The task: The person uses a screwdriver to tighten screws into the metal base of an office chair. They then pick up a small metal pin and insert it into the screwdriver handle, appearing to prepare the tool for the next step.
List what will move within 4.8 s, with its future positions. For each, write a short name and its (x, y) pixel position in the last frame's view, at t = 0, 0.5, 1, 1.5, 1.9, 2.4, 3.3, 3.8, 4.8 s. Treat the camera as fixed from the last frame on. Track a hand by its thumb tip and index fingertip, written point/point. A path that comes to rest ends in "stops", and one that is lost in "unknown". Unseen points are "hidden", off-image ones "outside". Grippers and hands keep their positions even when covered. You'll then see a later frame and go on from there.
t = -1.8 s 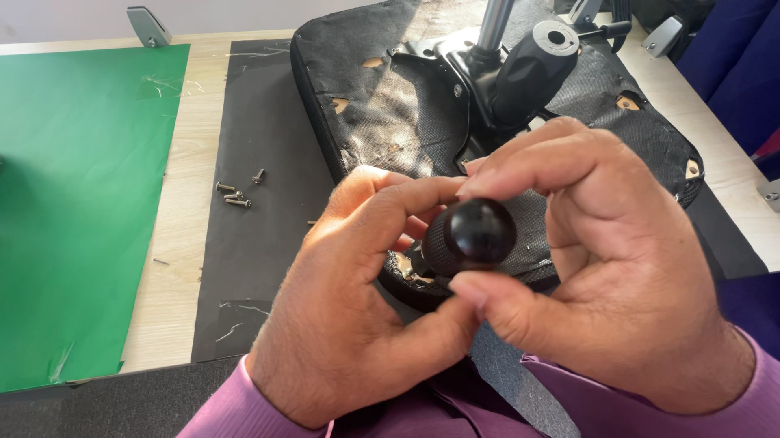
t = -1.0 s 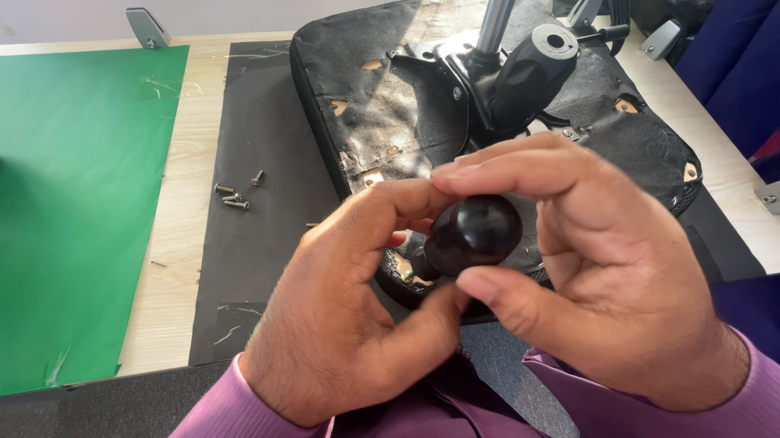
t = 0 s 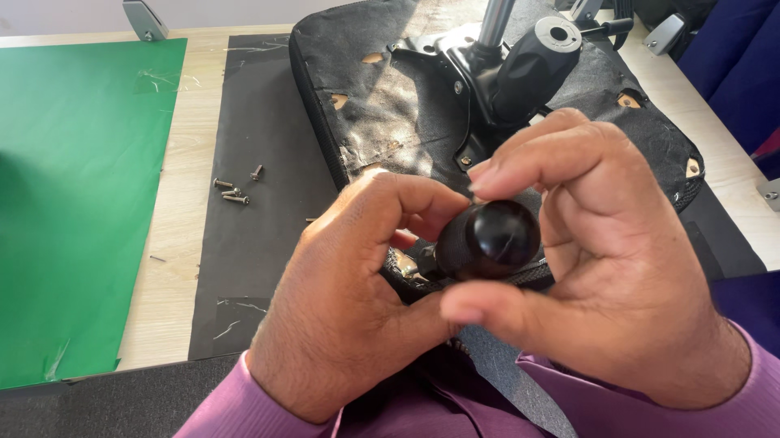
black-handled screwdriver: (484, 241) (483, 232) (479, 235) (464, 241) (482, 246) (515, 207) (668, 202) (663, 203) (677, 170)
metal screw: (235, 198) (235, 198) (235, 198) (235, 198) (235, 198) (235, 198) (241, 203) (241, 207) (556, 215)
left hand: (485, 291)/(453, 193) (478, 288)/(435, 184) (468, 291)/(439, 174) (473, 302)/(463, 202) (471, 302)/(445, 217) (402, 266)/(399, 210) (239, 211)/(247, 198) (242, 213)/(241, 209) (523, 247)/(515, 231)
right hand: (463, 301)/(488, 169) (473, 312)/(492, 181) (486, 292)/(474, 183) (458, 300)/(482, 170) (452, 305)/(477, 177) (491, 218)/(509, 154) outside/(749, 212) outside/(738, 210) outside/(774, 152)

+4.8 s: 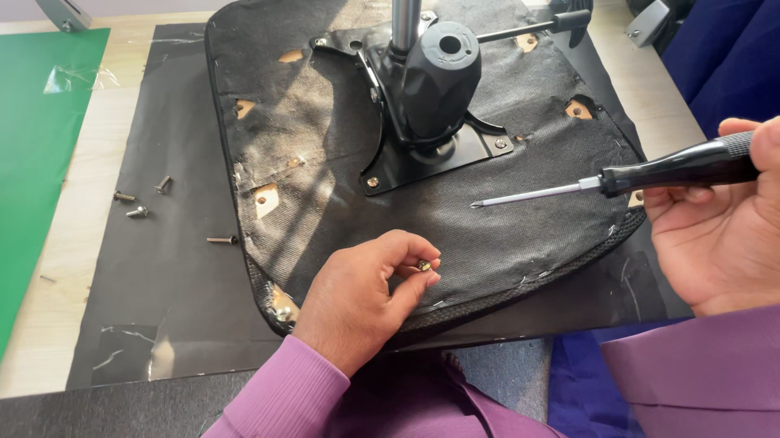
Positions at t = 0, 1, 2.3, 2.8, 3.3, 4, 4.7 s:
black-handled screwdriver: (628, 179) (624, 159) (596, 145) (614, 127) (615, 123) (628, 126) (626, 129)
metal screw: (422, 266) (377, 189) hidden (137, 226) (263, 200) (227, 192) (236, 193)
left hand: (435, 277)/(430, 256) (357, 184)/(349, 173) (299, 183)/(282, 181) (106, 197)/(100, 211) (265, 194)/(243, 184) (223, 183)/(204, 179) (239, 193)/(225, 186)
right hand: (766, 150)/(731, 163) (745, 126)/(703, 159) (701, 111)/(656, 139) (711, 106)/(648, 119) (716, 101)/(643, 118) (730, 105)/(669, 121) (728, 106)/(666, 119)

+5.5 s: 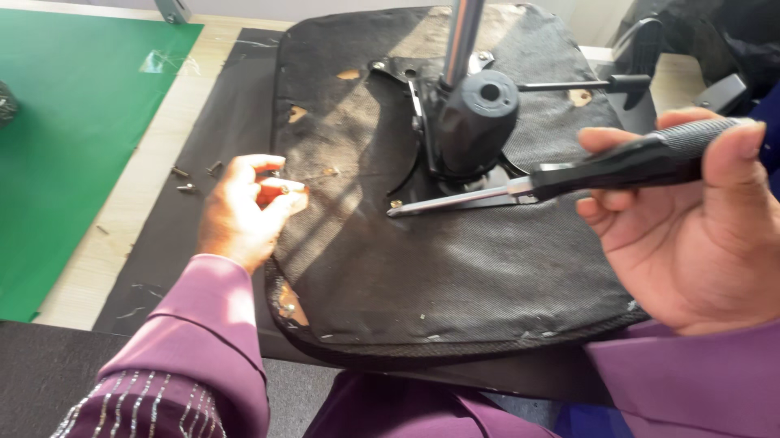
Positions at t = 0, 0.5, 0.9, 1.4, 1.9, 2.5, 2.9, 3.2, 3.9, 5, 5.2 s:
black-handled screwdriver: (579, 174) (358, 124) (277, 108) (240, 114) (216, 100) (137, 73) (157, 62) (125, 49) (89, 9) (98, 18) outside
metal screw: (284, 190) (290, 209) (293, 214) (287, 213) (294, 209) (299, 211) (278, 202) (269, 187) (260, 191) (259, 190) (11, 90)
left hand: (299, 196)/(276, 165) (303, 216)/(296, 193) (305, 225)/(292, 217) (306, 221)/(297, 212) (306, 217)/(298, 209) (309, 219)/(302, 213) (291, 211)/(290, 202) (280, 197)/(284, 183) (269, 197)/(281, 178) (255, 208)/(281, 174) (222, 195)/(261, 151)
right hand: (758, 137)/(674, 148) (351, 151)/(363, 84) (262, 131)/(280, 71) (222, 143)/(233, 79) (197, 128)/(216, 63) (64, 31)/outside (123, 52)/outside (99, 6)/outside outside (73, 19)/outside outside

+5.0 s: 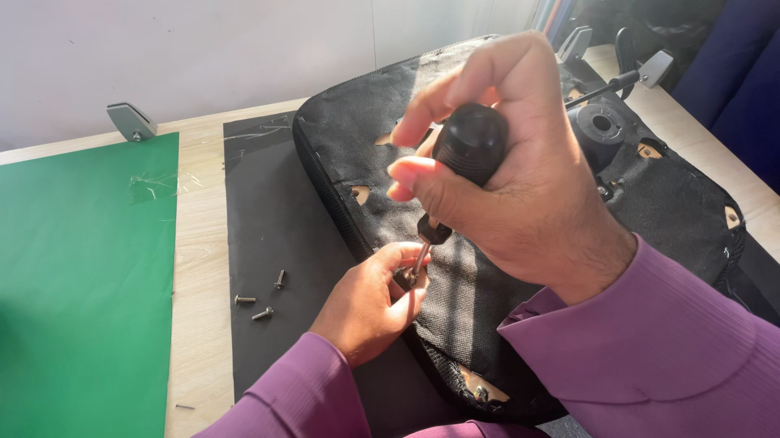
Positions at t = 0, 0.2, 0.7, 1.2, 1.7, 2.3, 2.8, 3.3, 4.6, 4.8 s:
black-handled screwdriver: (457, 170) (451, 166) (468, 165) (445, 164) (462, 167) (452, 166) (445, 165) (459, 170) (450, 168) (438, 168)
left hand: (420, 297)/(424, 254) (391, 295)/(407, 238) (446, 241)/(462, 170) (452, 236)/(460, 164) (454, 240)/(456, 160) (451, 238)/(465, 148) (449, 236)/(453, 139) (454, 244)/(451, 171) (463, 244)/(461, 169) (445, 223)/(440, 162)
right hand: (401, 173)/(452, 85) (442, 152)/(423, 76) (403, 191)/(480, 110) (419, 202)/(446, 103) (422, 190)/(460, 88) (442, 206)/(436, 114) (429, 208)/(436, 113) (421, 203)/(433, 127) (418, 195)/(421, 122) (459, 183)/(431, 115)

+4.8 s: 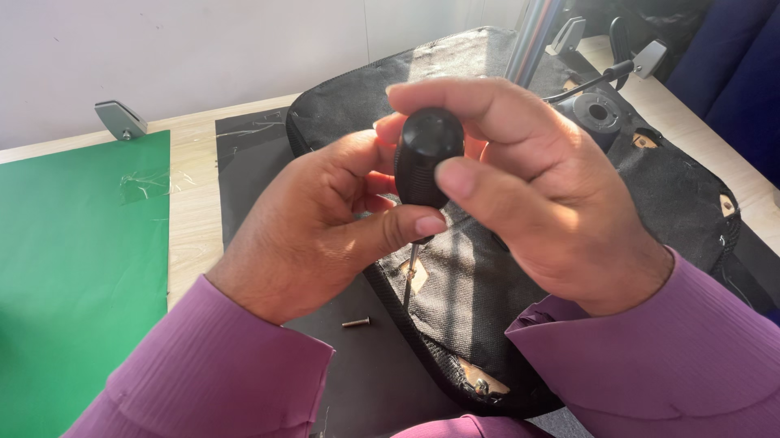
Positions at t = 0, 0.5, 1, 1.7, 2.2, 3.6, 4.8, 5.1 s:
black-handled screwdriver: (425, 168) (423, 171) (429, 172) (438, 169) (441, 164) (446, 165) (437, 180) (442, 172)
left hand: (434, 223)/(427, 161) (450, 230)/(423, 162) (452, 235)/(444, 177) (441, 225)/(436, 158) (444, 224)/(435, 164) (432, 221)/(440, 167) (430, 218)/(442, 183) (440, 222)/(438, 186)
right hand: (447, 183)/(415, 113) (436, 171)/(407, 117) (412, 195)/(412, 114) (448, 162)/(419, 119) (439, 172)/(445, 107) (437, 171)/(441, 109) (465, 168)/(424, 138) (427, 192)/(436, 125)

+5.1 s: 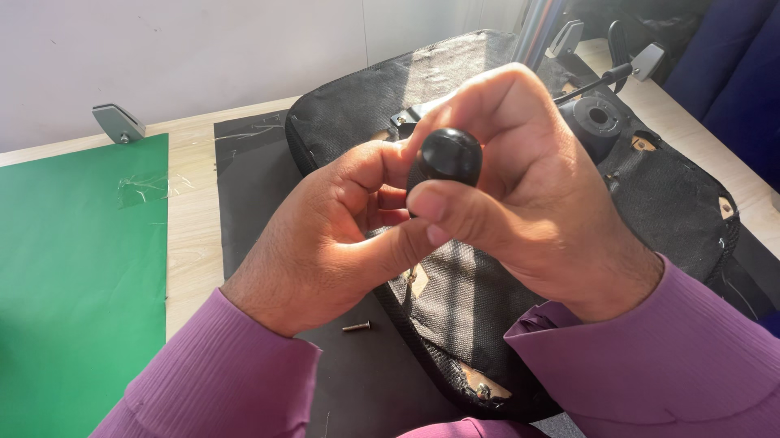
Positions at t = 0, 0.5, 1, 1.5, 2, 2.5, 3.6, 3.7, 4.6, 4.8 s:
black-handled screwdriver: (441, 173) (433, 175) (431, 173) (427, 175) (442, 171) (428, 174) (432, 182) (424, 178) (440, 180) (442, 178)
left hand: (439, 223)/(438, 187) (434, 220)/(438, 181) (436, 222)/(442, 176) (442, 227)/(445, 161) (436, 230)/(443, 172) (435, 231)/(424, 165) (439, 234)/(444, 167) (437, 231)/(452, 166) (443, 222)/(443, 152) (445, 234)/(451, 164)
right hand: (427, 193)/(435, 126) (441, 179)/(432, 113) (437, 169)/(429, 132) (430, 172)/(418, 125) (422, 193)/(432, 120) (409, 197)/(427, 110) (437, 201)/(413, 131) (430, 203)/(421, 133) (448, 194)/(454, 118) (426, 203)/(446, 127)

